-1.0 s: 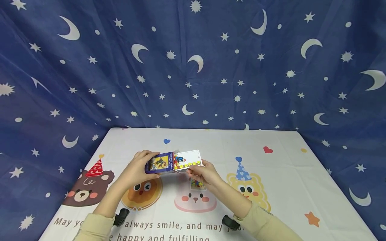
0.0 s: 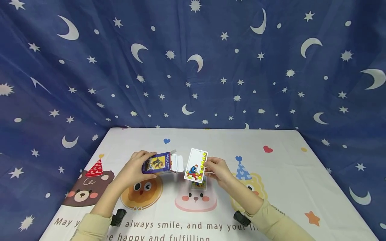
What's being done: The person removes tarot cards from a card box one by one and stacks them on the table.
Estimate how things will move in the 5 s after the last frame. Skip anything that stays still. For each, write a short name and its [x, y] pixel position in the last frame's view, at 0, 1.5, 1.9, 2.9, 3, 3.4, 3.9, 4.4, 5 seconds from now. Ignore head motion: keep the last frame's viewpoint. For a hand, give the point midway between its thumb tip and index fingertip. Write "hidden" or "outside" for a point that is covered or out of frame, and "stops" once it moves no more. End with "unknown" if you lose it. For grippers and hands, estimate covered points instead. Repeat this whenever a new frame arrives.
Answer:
white tarot card with yellow coins: [196, 165] [199, 175] [198, 175] [199, 177] [198, 177] [198, 177] [198, 177] [198, 178] [202, 184]
right hand: [203, 163] [205, 172] [204, 174] [207, 176] [207, 176] [207, 176] [207, 176] [207, 176] [207, 171]

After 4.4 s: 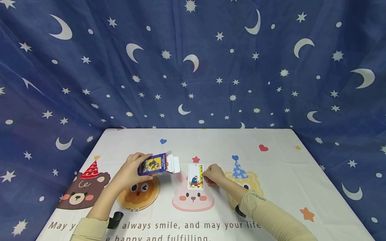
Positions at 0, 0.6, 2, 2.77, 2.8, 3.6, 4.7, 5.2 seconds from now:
white tarot card with yellow coins: [195, 177] [197, 186] stops
right hand: [204, 175] [204, 170] [187, 167] [179, 172] [179, 173] [175, 174] [179, 177] [182, 176]

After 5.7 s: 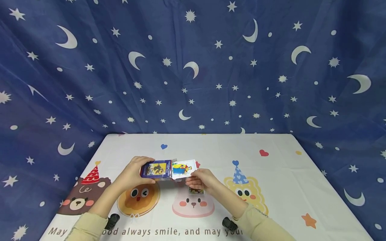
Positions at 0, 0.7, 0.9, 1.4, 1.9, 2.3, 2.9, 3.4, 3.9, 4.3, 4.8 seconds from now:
tarot card with blue-robed figure: [183, 169] [189, 167] [191, 168] [194, 169] [198, 171] [200, 172] [201, 177] [199, 179] stops
right hand: [189, 175] [198, 169] [199, 169] [202, 168] [205, 168] [206, 169] [207, 174] [205, 177] stops

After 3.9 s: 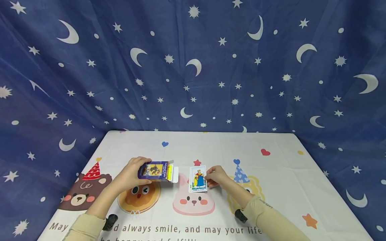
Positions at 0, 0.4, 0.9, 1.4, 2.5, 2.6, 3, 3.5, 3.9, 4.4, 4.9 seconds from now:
right hand: [204, 177] [205, 178] [204, 177] [204, 178] [196, 174] [197, 175] [199, 174] [204, 169] [201, 168] [194, 173] [196, 173]

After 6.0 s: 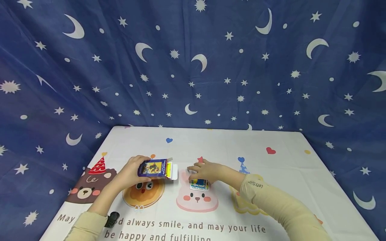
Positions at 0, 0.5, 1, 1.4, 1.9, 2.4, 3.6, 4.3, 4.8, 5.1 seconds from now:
blue tarot card box: [153, 168] [153, 168] [153, 167] [157, 165] [161, 163] [164, 163] [167, 165] [164, 165] stops
yellow tarot card with wands: [169, 169] [169, 169] [169, 169] [169, 169] [169, 169] [169, 169] [186, 168] stops
left hand: [150, 169] [151, 169] [150, 168] [154, 166] [159, 164] [161, 165] [165, 166] [162, 165] stops
right hand: [199, 183] [199, 183] [200, 174] [205, 162] [205, 160] [196, 164] [183, 168] [188, 169] [191, 164] [187, 169]

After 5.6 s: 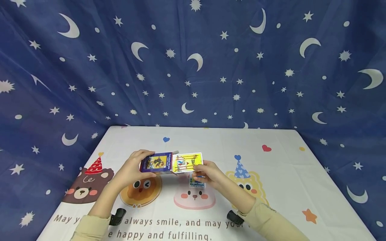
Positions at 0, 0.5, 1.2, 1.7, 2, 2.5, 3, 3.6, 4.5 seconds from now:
yellow tarot card with wands: [188, 163] [198, 160] [202, 159] [200, 160] [201, 159] [201, 162] [199, 168] [199, 172] [199, 174]
right hand: [192, 167] [203, 160] [205, 153] [204, 156] [206, 156] [206, 160] [204, 168] [204, 172] [205, 176]

